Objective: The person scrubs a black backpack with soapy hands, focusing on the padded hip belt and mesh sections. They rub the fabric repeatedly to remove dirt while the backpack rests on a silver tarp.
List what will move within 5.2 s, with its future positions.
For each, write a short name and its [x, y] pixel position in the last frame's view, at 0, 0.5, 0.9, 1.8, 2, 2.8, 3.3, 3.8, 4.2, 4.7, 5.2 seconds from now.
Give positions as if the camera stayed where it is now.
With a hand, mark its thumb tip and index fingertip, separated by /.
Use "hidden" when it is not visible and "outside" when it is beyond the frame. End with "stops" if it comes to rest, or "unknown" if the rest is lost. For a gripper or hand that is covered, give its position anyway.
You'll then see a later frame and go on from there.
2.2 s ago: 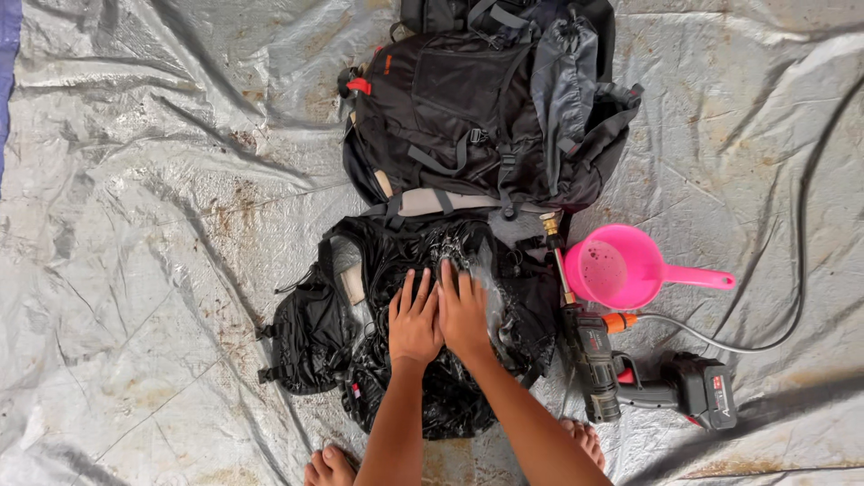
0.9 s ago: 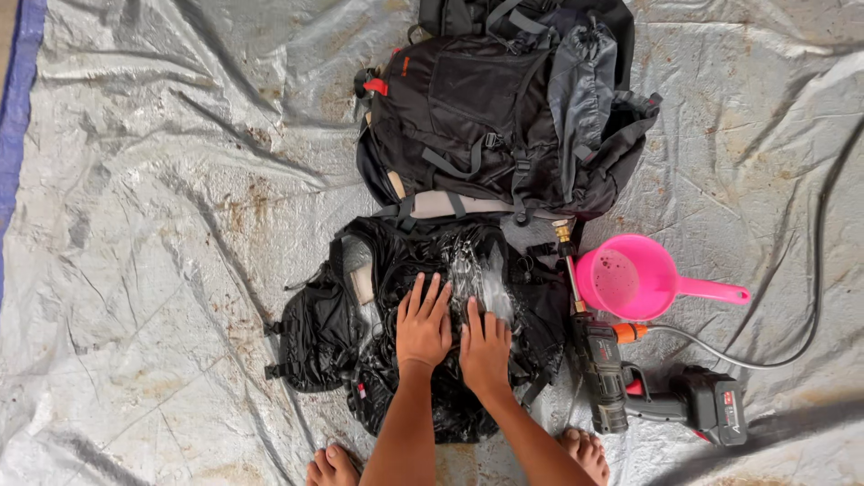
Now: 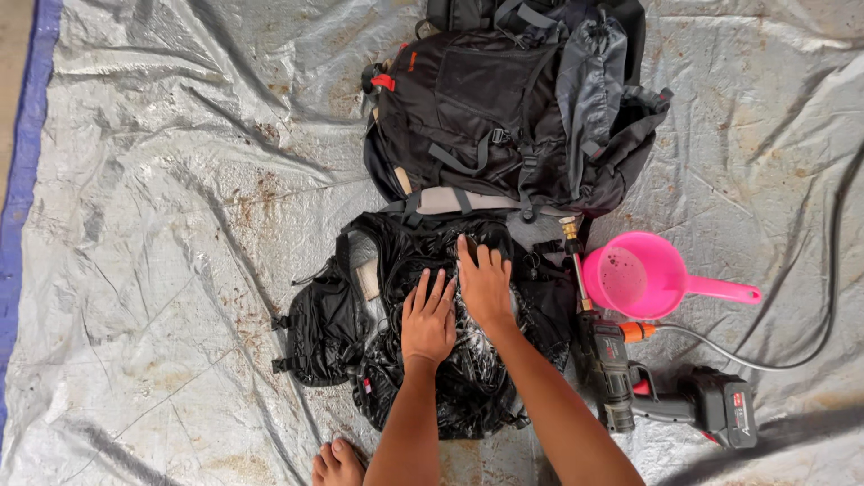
wet black backpack: [432, 321] [432, 323] [430, 321] [432, 324] [435, 326] [439, 331] [437, 329] [431, 336] [434, 337] [429, 332] [435, 341]
small dark scrub brush: [477, 251] [441, 244] [494, 307] [459, 272] [478, 269] [430, 261] [415, 279] [435, 292] [431, 256] [438, 281] [611, 238]
left hand: [449, 304]/[456, 279] [449, 306]/[455, 280] [450, 306]/[456, 278] [404, 294]/[411, 275] [416, 296]/[424, 273] [422, 314]/[411, 276] [435, 314]/[408, 276] [451, 347]/[412, 303] [455, 341]/[413, 302] [449, 338]/[428, 301] [444, 314]/[429, 298]
right hand: [461, 261]/[461, 239] [433, 256]/[423, 237] [479, 315]/[477, 296] [441, 281]/[463, 251] [469, 296]/[474, 255] [444, 276]/[435, 241] [410, 294]/[418, 268] [443, 299]/[442, 278] [445, 269]/[429, 226] [452, 291]/[435, 266] [592, 242]/[604, 242]

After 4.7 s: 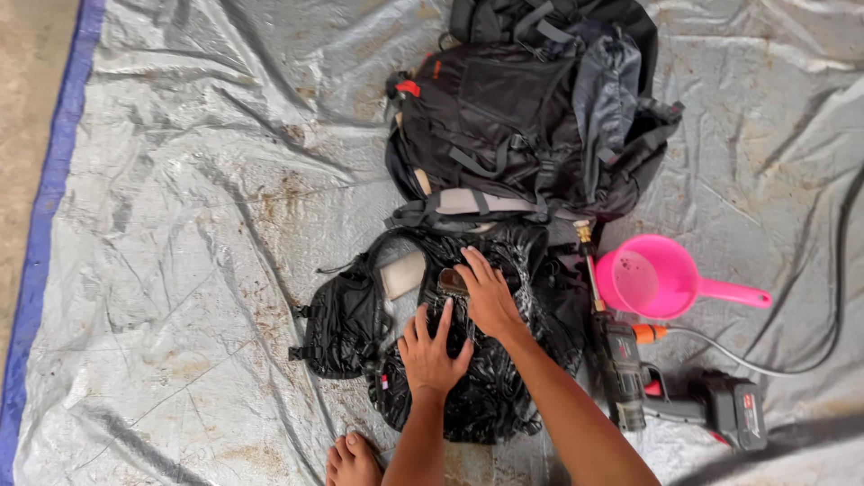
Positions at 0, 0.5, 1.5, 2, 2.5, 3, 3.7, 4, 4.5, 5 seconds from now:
small dark scrub brush: [458, 282] [627, 243] [480, 256] [444, 238] [444, 248] [439, 281] [445, 246] [440, 286] [439, 262] [441, 249]
left hand: [468, 337]/[448, 301] [464, 314]/[449, 298] [457, 320]/[435, 295] [429, 308]/[421, 275] [430, 311]/[421, 279] [425, 303]/[425, 269] [425, 300]/[422, 268] [423, 301]/[423, 269] [424, 303]/[423, 276] [422, 303]/[425, 281]
right hand: [471, 292]/[455, 268] [609, 245]/[620, 247] [469, 272]/[474, 242] [427, 247]/[439, 220] [426, 263]/[434, 233] [423, 296]/[428, 265] [429, 257]/[440, 226] [423, 299]/[431, 269] [420, 284]/[430, 257] [424, 263]/[434, 235]

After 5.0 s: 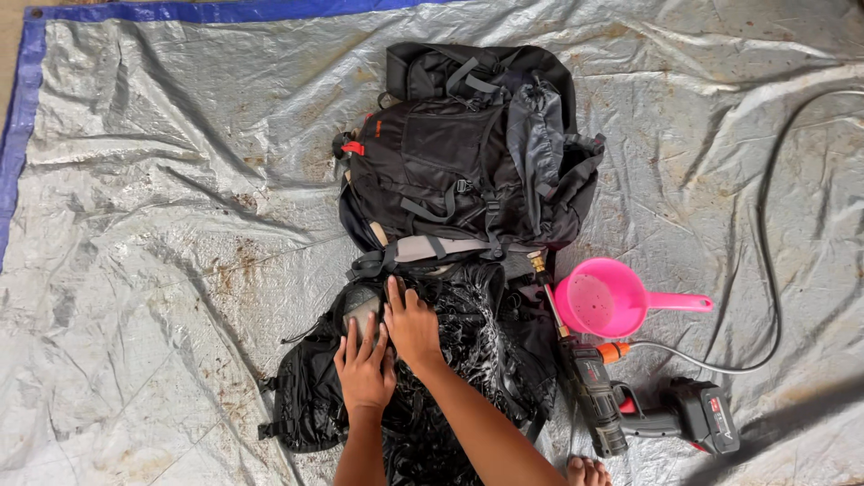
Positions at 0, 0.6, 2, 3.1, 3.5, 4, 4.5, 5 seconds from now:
small dark scrub brush: [401, 290] [397, 298] [406, 335] [390, 321] [386, 307] [383, 288] [409, 284] [416, 279]
right hand: [385, 307]/[392, 278] [381, 319]/[388, 287] [395, 350]/[396, 325] [380, 340]/[376, 313] [375, 322]/[375, 293] [370, 301]/[370, 273] [400, 294]/[405, 268] [404, 293]/[412, 267]

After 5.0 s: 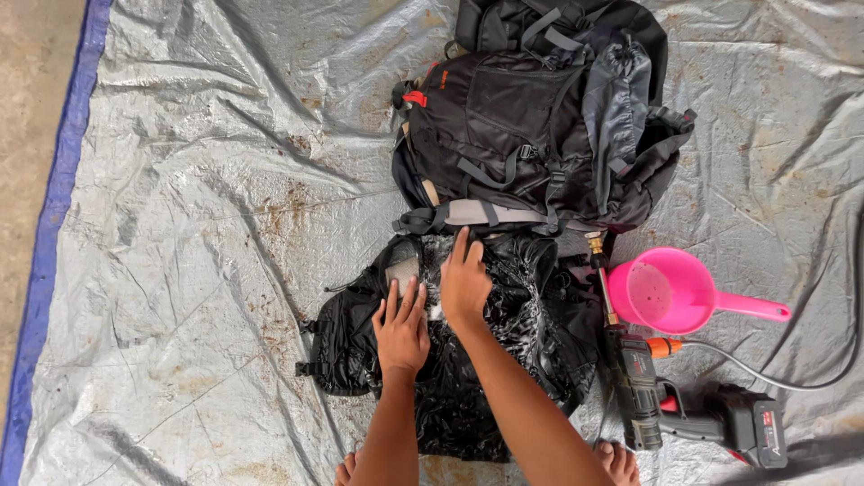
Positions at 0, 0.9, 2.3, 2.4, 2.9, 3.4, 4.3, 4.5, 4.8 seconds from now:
small dark scrub brush: [466, 247] [448, 327] [437, 252] [438, 259] [433, 247] [426, 241] [432, 287] [441, 286] [453, 261]
left hand: [419, 314]/[424, 284] [423, 312]/[424, 284] [432, 347]/[419, 296] stops
right hand: [451, 260]/[464, 234] [437, 343]/[439, 314] [424, 259]/[427, 232] [425, 271]/[427, 243] [419, 252]/[423, 225] [412, 248]/[417, 221] [422, 301]/[420, 274] [432, 295]/[431, 273] [439, 269]/[451, 251]

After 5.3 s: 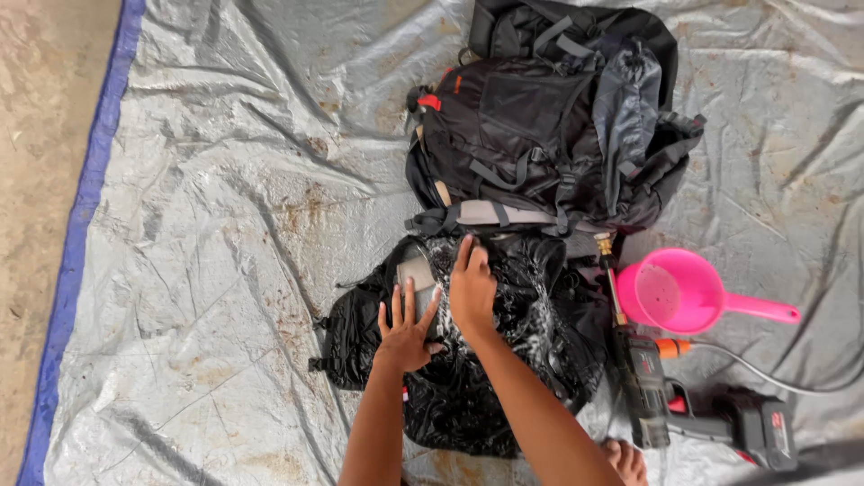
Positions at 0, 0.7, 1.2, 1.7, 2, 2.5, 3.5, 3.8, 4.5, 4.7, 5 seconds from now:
small dark scrub brush: [474, 252] [468, 307] [466, 282] [470, 265] [475, 295] [467, 309] [459, 283] [471, 256] [460, 280] [467, 307] [468, 263]
left hand: [442, 342]/[439, 290] [440, 347]/[443, 290] [436, 349]/[441, 282] [436, 350]/[440, 281] [432, 349]/[440, 280] [427, 348]/[439, 285] [415, 340]/[440, 283] stops
right hand: [460, 263]/[470, 238] [458, 320]/[461, 295] [453, 291]/[462, 267] [457, 278]/[469, 252] [458, 309]/[470, 283] [451, 323]/[463, 296] [445, 296]/[459, 267] [457, 264]/[470, 237] [447, 294]/[456, 266] [452, 321]/[456, 293] [455, 275]/[460, 248]

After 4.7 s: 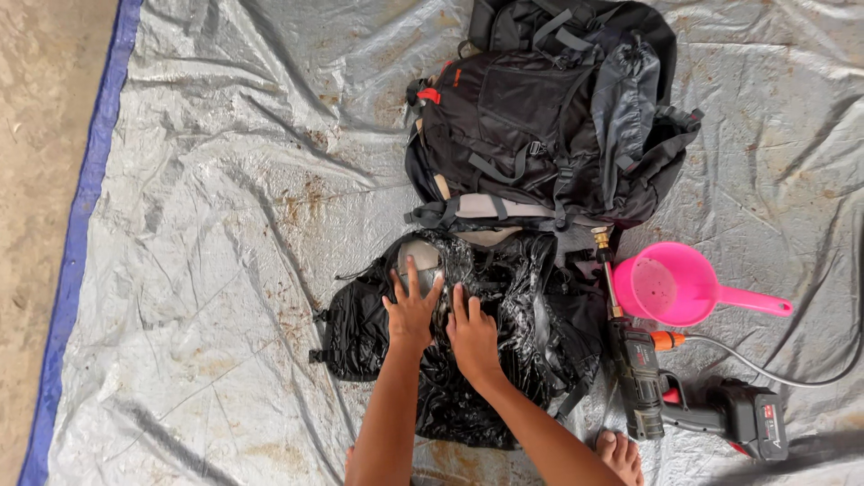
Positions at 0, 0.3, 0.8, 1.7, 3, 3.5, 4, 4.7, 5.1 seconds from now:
small dark scrub brush: [466, 300] [467, 257] [516, 250] [462, 278] [457, 262] [465, 266] [496, 261] [487, 267] [531, 275]
left hand: [417, 335]/[440, 276] [415, 337]/[440, 275] [449, 314]/[438, 277] [457, 318]/[465, 293] [464, 310]/[467, 283] [465, 311]/[467, 283] [464, 312]/[465, 282] [461, 309]/[455, 291] [456, 305]/[447, 292]
right hand: [451, 314]/[455, 286] [455, 269]/[459, 242] [498, 262]/[511, 230] [478, 284]/[457, 265] [467, 272]/[450, 253] [473, 274]/[456, 257] [503, 274]/[486, 261] [497, 278]/[477, 266] [537, 288]/[521, 268]

